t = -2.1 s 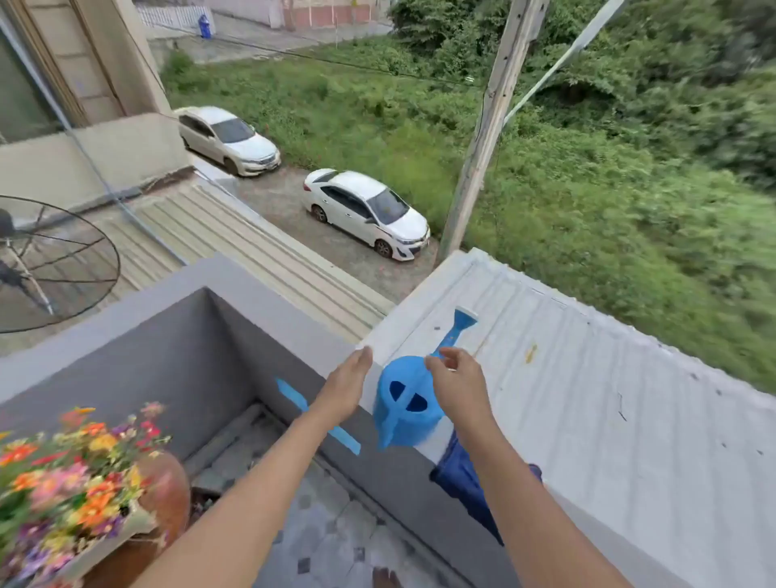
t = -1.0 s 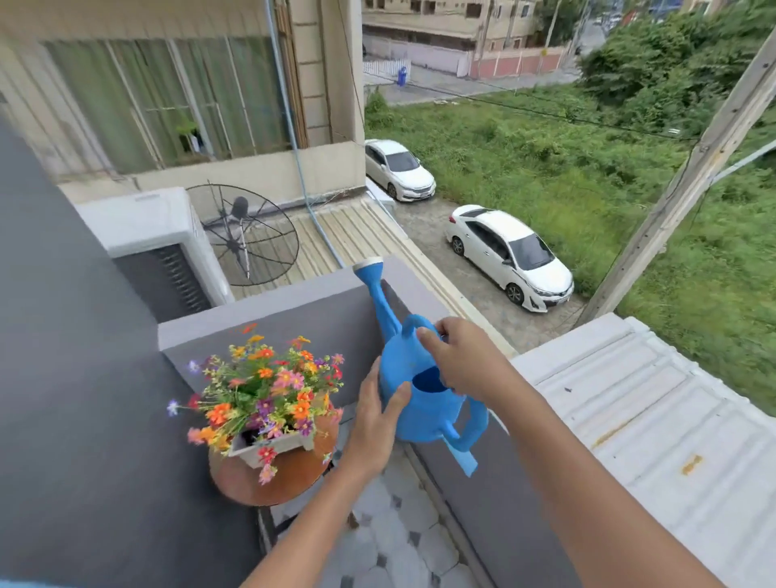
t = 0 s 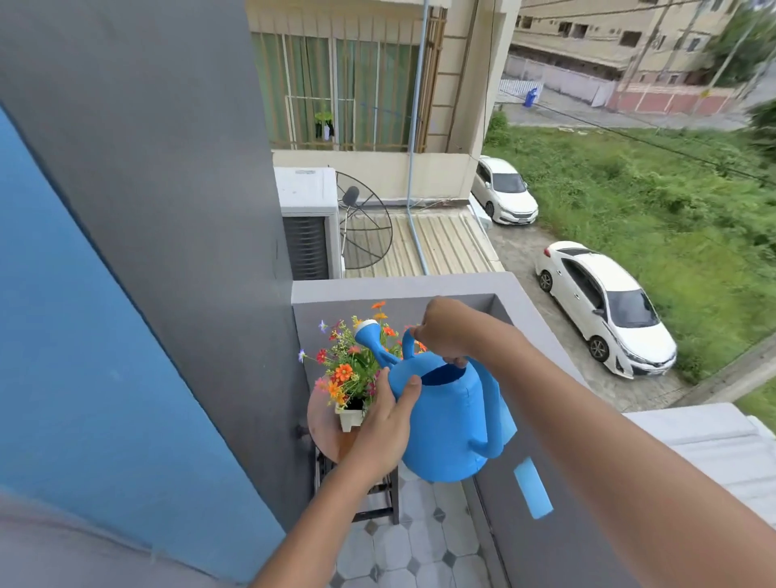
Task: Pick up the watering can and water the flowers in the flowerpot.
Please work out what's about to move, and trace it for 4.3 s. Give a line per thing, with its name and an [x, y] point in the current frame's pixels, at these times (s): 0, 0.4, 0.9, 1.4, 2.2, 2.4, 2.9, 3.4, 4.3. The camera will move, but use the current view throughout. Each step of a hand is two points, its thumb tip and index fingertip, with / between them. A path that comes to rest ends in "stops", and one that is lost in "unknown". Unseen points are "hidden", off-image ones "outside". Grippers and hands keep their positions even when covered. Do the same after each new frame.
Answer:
blue watering can: [444, 416] [452, 417] [498, 433] [443, 436] [512, 467] [533, 477] [506, 454] [470, 431] [595, 466]
left hand: [419, 373]/[416, 364] [430, 374]/[430, 368] [479, 386]/[474, 375] [427, 393]/[422, 384] [500, 424]/[481, 405] [518, 431]/[503, 416] [492, 410]/[478, 395] [460, 392]/[454, 381] [616, 433]/[595, 395]
right hand: [431, 339]/[431, 344] [436, 331]/[450, 343] [474, 336]/[496, 355] [419, 342]/[439, 357] [482, 368]/[495, 385] [500, 372]/[520, 396] [473, 356]/[487, 377] [457, 341]/[471, 359] [640, 413]/[636, 433]

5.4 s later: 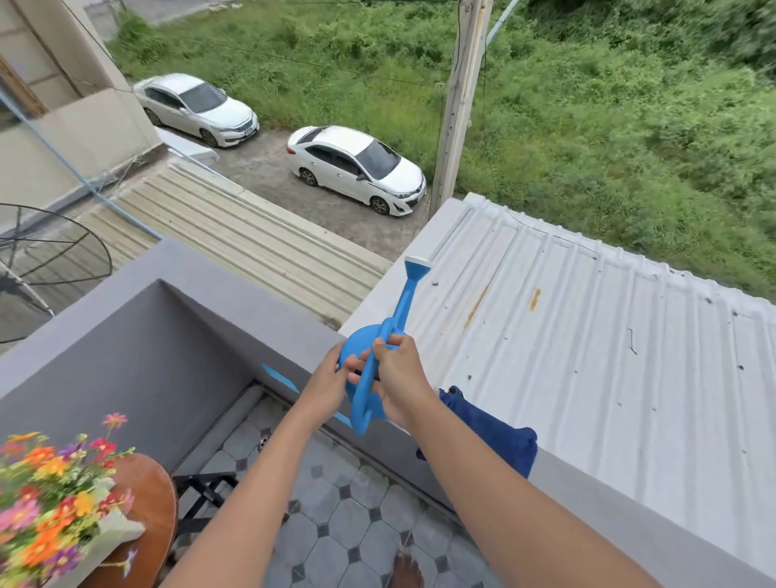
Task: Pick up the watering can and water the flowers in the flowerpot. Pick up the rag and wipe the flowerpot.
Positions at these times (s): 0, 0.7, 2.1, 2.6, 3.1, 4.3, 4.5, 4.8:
white flowerpot with colorful flowers: [61, 515] [61, 515] [61, 515] [84, 523] [35, 503] outside outside outside
dark blue rag: [487, 436] [490, 461] [189, 507] [176, 496] [86, 535] [84, 391] [39, 412] outside
left hand: [356, 357]/[366, 346] [490, 404]/[488, 401] outside [62, 586]/[78, 565] outside outside outside outside
right hand: [377, 342]/[376, 337] [518, 427]/[509, 419] [163, 497]/[193, 506] [149, 487]/[167, 498] [55, 523]/[61, 542] [51, 368]/[64, 383] [8, 433]/[29, 443] outside

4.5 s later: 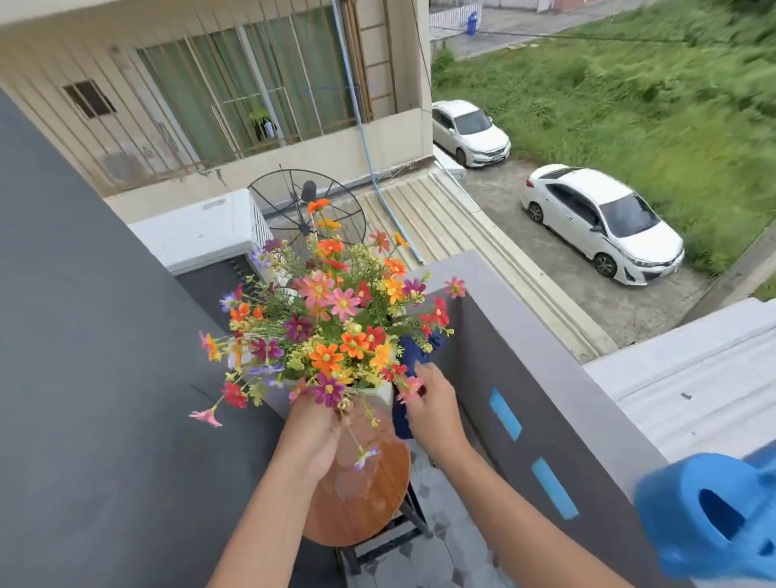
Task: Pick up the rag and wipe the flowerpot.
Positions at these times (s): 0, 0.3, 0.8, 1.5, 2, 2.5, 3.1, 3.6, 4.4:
white flowerpot with colorful flowers: [333, 331] [328, 331] [329, 323] [336, 324] [366, 329] [371, 299] [336, 316] [317, 305] [322, 300]
dark blue rag: [407, 370] [400, 375] [417, 358] [440, 361] [463, 394] [433, 396] [436, 312] [394, 366] [402, 370]
left hand: [328, 402]/[329, 373] [335, 401]/[350, 386] [323, 394]/[334, 380] [282, 385]/[292, 390] [313, 365]/[318, 379] [405, 351]/[416, 377] [365, 363]/[368, 381] [359, 357]/[366, 372] [361, 354]/[369, 370]
right hand: [407, 382]/[411, 395] [395, 349]/[403, 375] [407, 367]/[416, 390] [426, 314]/[423, 328] [432, 336]/[439, 350] [425, 338]/[445, 353] [434, 307]/[429, 299] [394, 339]/[395, 358] [408, 332]/[395, 338]

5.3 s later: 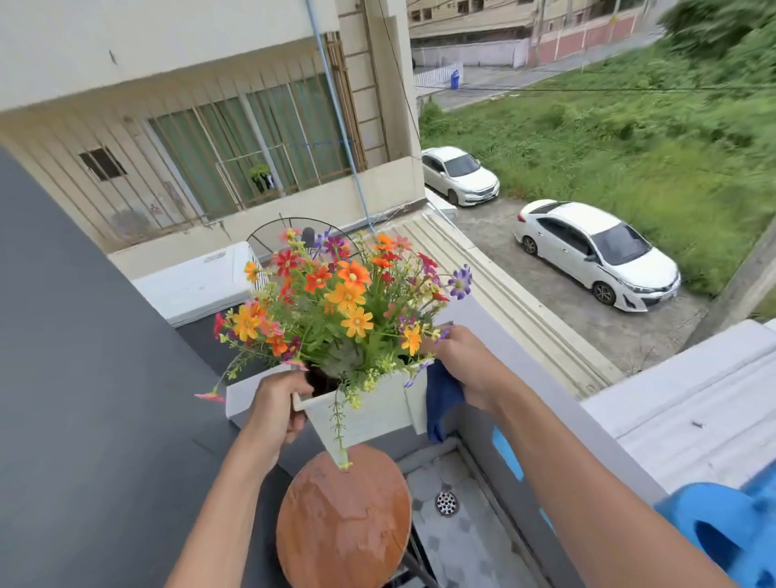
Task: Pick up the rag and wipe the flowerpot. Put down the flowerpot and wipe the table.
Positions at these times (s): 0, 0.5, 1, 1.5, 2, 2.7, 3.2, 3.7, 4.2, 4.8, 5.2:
white flowerpot with colorful flowers: [352, 339] [371, 325] [329, 327] [317, 332] [334, 344] [293, 353] [239, 379] [241, 388] [237, 397] [238, 403] [240, 404]
dark blue rag: [441, 394] [414, 415] [384, 396] [407, 364] [425, 380] [409, 393] [349, 475] [320, 542] [364, 458] [336, 469] [296, 516]
left hand: [308, 386]/[298, 401] [349, 410]/[358, 424] [354, 402]/[358, 406] [336, 396]/[349, 406] [314, 419]/[321, 428] [271, 434]/[288, 429] [236, 454]/[251, 442] [241, 434]/[252, 427] [235, 445]/[246, 439] [230, 445]/[239, 437] [230, 446]/[238, 438]
right hand: [407, 345]/[444, 355] [415, 363]/[431, 378] [373, 370]/[382, 386] [389, 382]/[392, 369] [424, 332]/[416, 348] [404, 367]/[388, 368] [347, 461]/[340, 466] [332, 572]/[326, 551] [371, 470]/[364, 455] [344, 486]/[335, 476] [306, 535]/[295, 525]

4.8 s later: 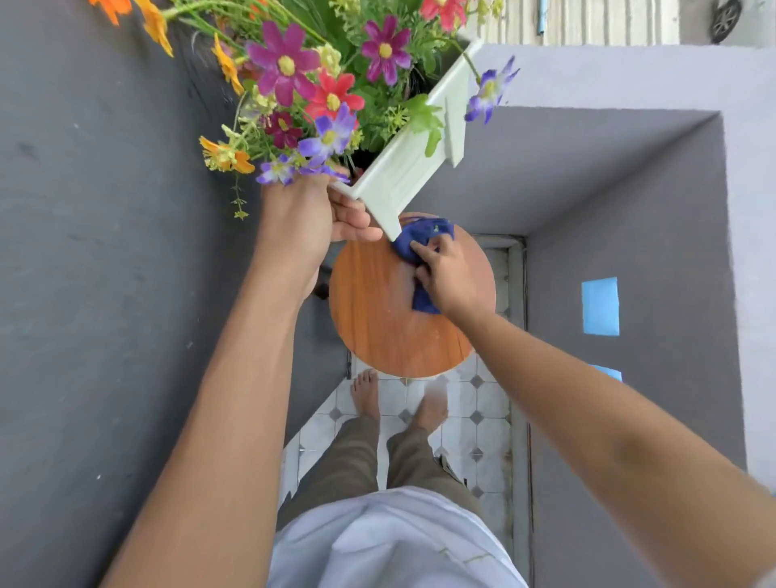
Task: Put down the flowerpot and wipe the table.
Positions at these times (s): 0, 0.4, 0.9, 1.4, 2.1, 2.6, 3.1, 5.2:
white flowerpot with colorful flowers: [358, 103] [361, 107] [363, 117] [357, 102] [376, 136] [368, 124] [373, 126] [441, 282]
dark blue rag: [422, 249] [359, 276] [411, 230] [377, 300] [412, 326] [447, 330] [467, 262] [494, 420]
left hand: [322, 179]/[348, 179] [323, 182]/[346, 180] [324, 186]/[349, 187] [328, 192]/[351, 187] [355, 224]/[379, 224] [353, 215]/[375, 216] [354, 210]/[379, 216] [373, 355]/[380, 359]
right hand: [426, 272]/[417, 255] [367, 302]/[355, 283] [409, 240]/[404, 231] [387, 325]/[375, 302] [424, 357]/[411, 334] [451, 365]/[440, 341] [474, 278]/[473, 257] [491, 394]/[485, 372]

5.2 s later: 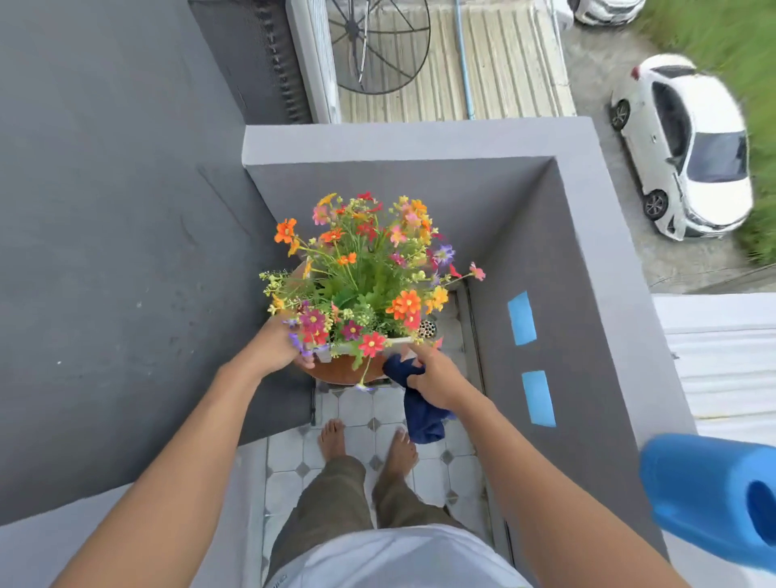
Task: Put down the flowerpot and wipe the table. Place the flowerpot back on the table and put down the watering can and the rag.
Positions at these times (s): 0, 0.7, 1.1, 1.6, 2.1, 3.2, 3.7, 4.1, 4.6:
blue watering can: [713, 495] [713, 495] [713, 495] [713, 495] [717, 472] [458, 356] [434, 364] [438, 362] [441, 377]
white flowerpot with colorful flowers: [366, 291] [348, 299] [348, 299] [348, 299] [348, 299] [348, 299] hidden hidden hidden
dark blue rag: [420, 402] [398, 420] [479, 459] outside outside [514, 378] [474, 397] [463, 373] [442, 356]
left hand: [306, 348]/[311, 350] [293, 378]/[297, 382] [424, 384]/[424, 385] outside outside [467, 343]/[470, 362] [440, 359]/[439, 371] [440, 361]/[439, 369] [433, 349]/[432, 350]
right hand: [414, 378]/[409, 363] [404, 404]/[402, 385] [498, 441]/[494, 411] outside outside [536, 379]/[529, 371] [487, 388]/[486, 385] [467, 369]/[467, 365] [454, 358]/[454, 348]

